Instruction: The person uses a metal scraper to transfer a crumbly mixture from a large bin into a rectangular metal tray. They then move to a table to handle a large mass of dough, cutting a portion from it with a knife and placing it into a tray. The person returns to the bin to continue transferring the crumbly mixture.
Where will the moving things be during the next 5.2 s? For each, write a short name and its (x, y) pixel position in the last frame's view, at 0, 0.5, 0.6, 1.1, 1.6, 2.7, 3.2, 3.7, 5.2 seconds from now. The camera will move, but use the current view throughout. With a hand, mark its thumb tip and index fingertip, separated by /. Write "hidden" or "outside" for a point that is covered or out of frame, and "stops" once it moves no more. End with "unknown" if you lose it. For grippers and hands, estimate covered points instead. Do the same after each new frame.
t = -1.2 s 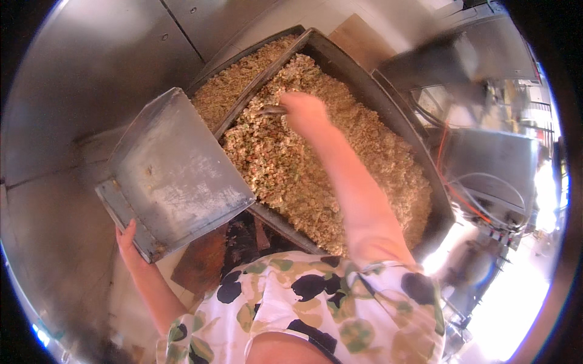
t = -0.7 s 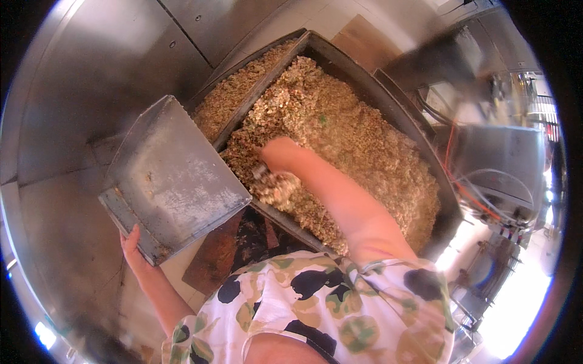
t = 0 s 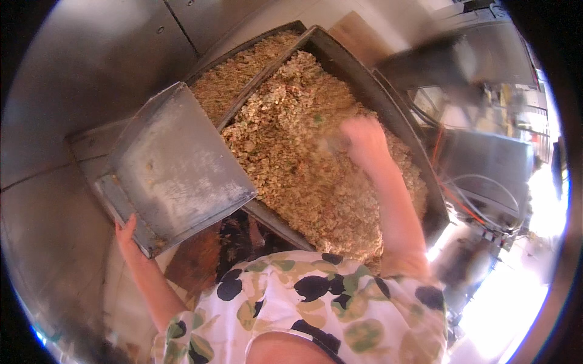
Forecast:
rectangular metal scoop tray: (175, 169) (173, 179) (180, 178) (222, 146) (293, 147) (287, 150) (295, 158) (288, 159) (314, 165)
small metal scraper: (335, 144) (277, 116) (282, 130) (352, 210) (405, 253) (362, 184) (355, 204) (358, 176) (386, 235)
crumbly mixture: (314, 164) (314, 164) (314, 164) (314, 164) (314, 164) (347, 178) (317, 171) (302, 166) (339, 172)
left hand: (134, 217)/(126, 205) (136, 228)/(126, 213) (138, 227)/(128, 212) (166, 173)/(146, 143) (266, 129)/(268, 103) (270, 144)/(274, 120) (277, 143)/(271, 123) (271, 136)/(259, 127) (283, 134)/(277, 138)
right hand: (350, 140)/(344, 138) (300, 109)/(291, 106) (304, 126)/(298, 125) (366, 209)/(362, 204) (400, 254)/(404, 254) (352, 189)/(359, 186) (356, 213)/(365, 207) (356, 188)/(365, 181) (368, 200)/(367, 192)

